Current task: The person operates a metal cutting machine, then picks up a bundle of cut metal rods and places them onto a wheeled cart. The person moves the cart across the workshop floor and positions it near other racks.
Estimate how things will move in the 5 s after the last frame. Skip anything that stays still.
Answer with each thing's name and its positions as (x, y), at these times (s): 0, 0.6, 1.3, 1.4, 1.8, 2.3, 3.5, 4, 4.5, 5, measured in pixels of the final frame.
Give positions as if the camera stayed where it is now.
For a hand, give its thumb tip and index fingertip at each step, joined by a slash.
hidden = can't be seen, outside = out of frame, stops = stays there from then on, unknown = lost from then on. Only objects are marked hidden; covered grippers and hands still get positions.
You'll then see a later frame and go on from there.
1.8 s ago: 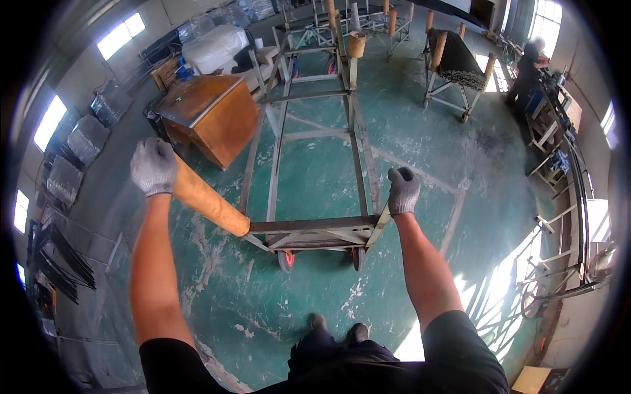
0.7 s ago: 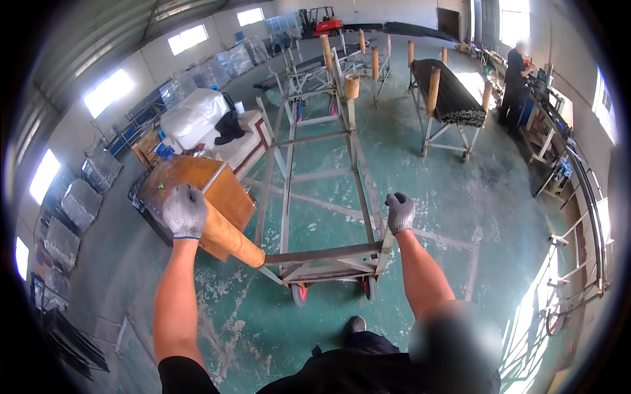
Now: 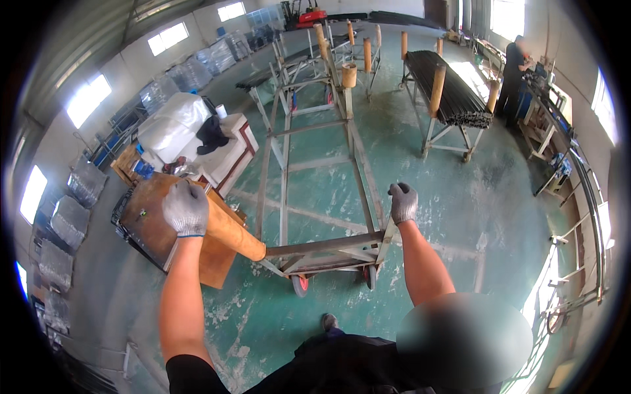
long empty metal cart with red wheels: (314, 150) (295, 122) (296, 116) (296, 116) (291, 116) (286, 115) (285, 114) (294, 104) (300, 89) (299, 81)
left hand: (191, 186)/(189, 189) (207, 141)/(205, 146) (214, 146)/(212, 147) (213, 146)/(211, 149) (205, 142)/(204, 149) (211, 134)/(210, 137) (215, 127)/(214, 129) (220, 114)/(218, 118) (226, 101)/(224, 104) (234, 90)/(234, 92)
right hand: (393, 186)/(392, 191) (394, 160)/(390, 167) (390, 156)/(387, 164) (392, 158)/(389, 166) (396, 161)/(392, 169) (393, 153)/(389, 160) (390, 146)/(387, 153) (383, 133)/(380, 141) (373, 120)/(370, 126) (370, 110)/(368, 115)

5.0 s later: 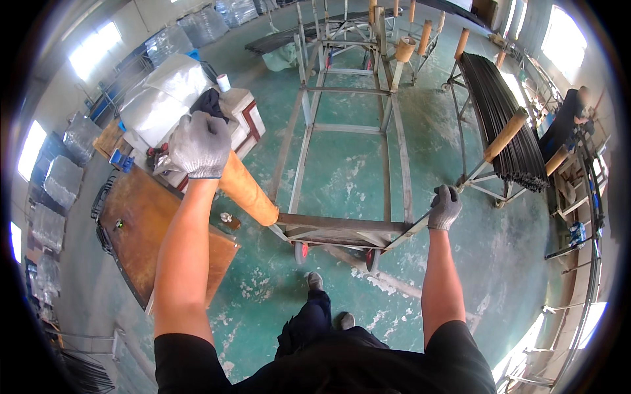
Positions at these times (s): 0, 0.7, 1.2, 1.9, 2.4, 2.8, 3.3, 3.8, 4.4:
long empty metal cart with red wheels: (347, 114) (329, 83) (330, 65) (340, 47) (335, 44) (326, 45) (319, 47) (293, 42) (266, 48)
left hand: (210, 120)/(208, 125) (242, 80)/(237, 83) (268, 52)/(265, 55) (268, 47)/(267, 46) (268, 45)/(268, 46) (268, 44)/(266, 46) (266, 47)/(264, 47) (224, 48)/(226, 50) (179, 61)/(175, 67)
right hand: (443, 187)/(437, 193) (441, 151)/(436, 155) (442, 129)/(437, 134) (433, 117)/(428, 122) (436, 115)/(431, 120) (435, 115)/(430, 121) (441, 121)/(435, 126) (390, 115)/(387, 122) (301, 110)/(297, 119)

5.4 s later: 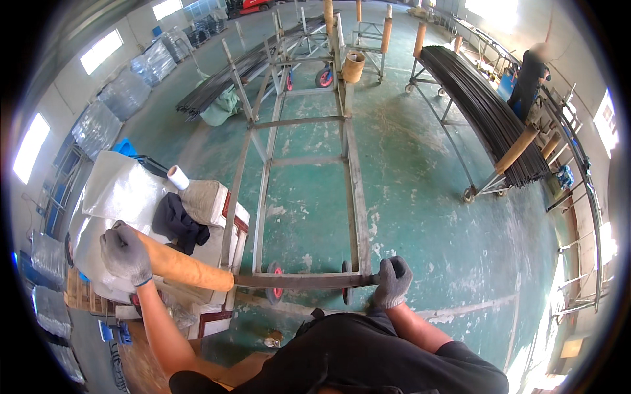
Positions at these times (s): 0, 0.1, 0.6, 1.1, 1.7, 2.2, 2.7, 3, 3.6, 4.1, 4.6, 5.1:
long empty metal cart with red wheels: (302, 144) (302, 141) (324, 123) (361, 102) (322, 55) stops
left hand: (118, 226)/(122, 236) (121, 220)/(123, 230) (134, 178)/(132, 185) (332, 255)/(331, 253) (414, 183)/(412, 187) (414, 155)/(411, 161) (417, 119)/(417, 122) (392, 101)/(391, 105) (378, 96)/(375, 100) (377, 64)/(377, 67) (360, 54)/(359, 57) (352, 27)/(351, 28)
right hand: (384, 261)/(382, 270) (383, 256)/(381, 265) (364, 205)/(365, 215) (346, 184)/(348, 185) (472, 196)/(473, 202) (473, 209)/(471, 210) (448, 84)/(447, 84) (437, 26)/(434, 22) (429, 9)/(429, 6) (396, 18)/(396, 15) (387, 26)/(388, 25) (389, 25)/(390, 23)

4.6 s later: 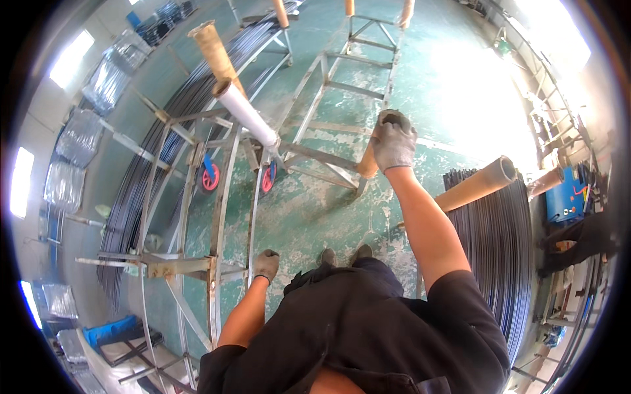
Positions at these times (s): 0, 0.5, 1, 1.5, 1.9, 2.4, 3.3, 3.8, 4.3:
empty metal cart with one white post: (350, 89) (347, 91) (343, 88) (349, 72) (350, 71) (346, 74) (329, 85) (319, 104) (314, 140)
left hand: (274, 256)/(276, 255) (242, 182)/(243, 180) (215, 123)/(214, 123) (223, 103)/(215, 101) (238, 91)/(229, 91) (247, 82)/(238, 83) (229, 129)/(224, 122) (219, 177)/(212, 168) (211, 232)/(205, 219)
right hand: (377, 139)/(383, 131) (382, 147)/(388, 142) (385, 147)/(391, 143) (373, 124)/(382, 125) (377, 97)/(383, 102) (388, 99)/(396, 108) (390, 137)/(398, 149) (388, 187)/(395, 200) (388, 255)/(393, 263)

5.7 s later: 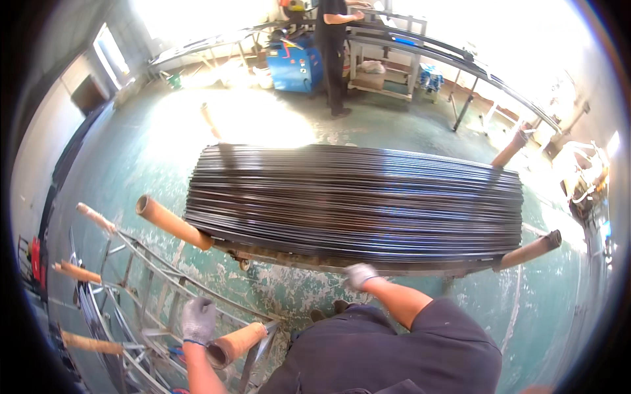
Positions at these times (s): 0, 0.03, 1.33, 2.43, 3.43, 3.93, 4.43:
wheeled cart loaded with black metal rods: (355, 205) (355, 205) (311, 187) (250, 177) (194, 165) (207, 163) (210, 164)
left hand: (208, 307)/(207, 302) (213, 305)/(213, 301) (155, 205)/(155, 203) (155, 192)/(155, 196) (160, 197)/(163, 198) (165, 208)/(167, 212) (172, 149)/(173, 149)
right hand: (343, 286)/(344, 276) (361, 277)/(364, 271) (334, 225)/(336, 224) (224, 220)/(224, 209) (158, 206)/(152, 192) (162, 208)/(159, 199) (155, 200)/(156, 195)

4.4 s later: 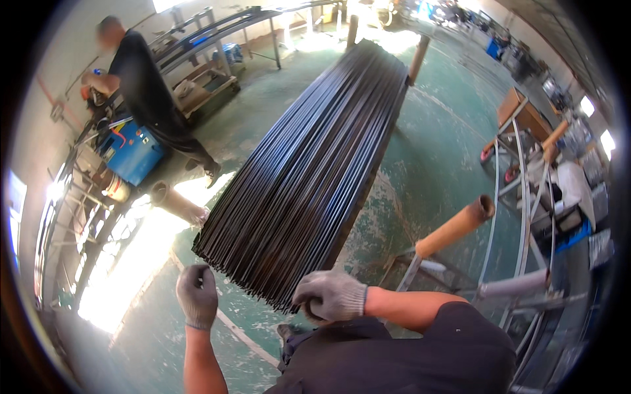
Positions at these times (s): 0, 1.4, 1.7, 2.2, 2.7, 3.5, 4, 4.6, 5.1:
wheeled cart loaded with black metal rods: (311, 167) (258, 194) (261, 201) (278, 225) (280, 219) (272, 193) (287, 182) (328, 123) (328, 77)
left hand: (207, 272)/(208, 270) (179, 181)/(176, 182) (183, 177)/(180, 177) (178, 165)/(174, 166) (177, 157)/(174, 159) (192, 120)/(191, 115) unknown
right hand: (313, 301)/(301, 301) (320, 271)/(324, 270) (321, 269)/(328, 271) (316, 263)/(326, 265) (308, 250)/(315, 263) (307, 193)/(314, 203) (333, 153)/(334, 162) (374, 116)/(375, 129) (391, 94)/(395, 107)

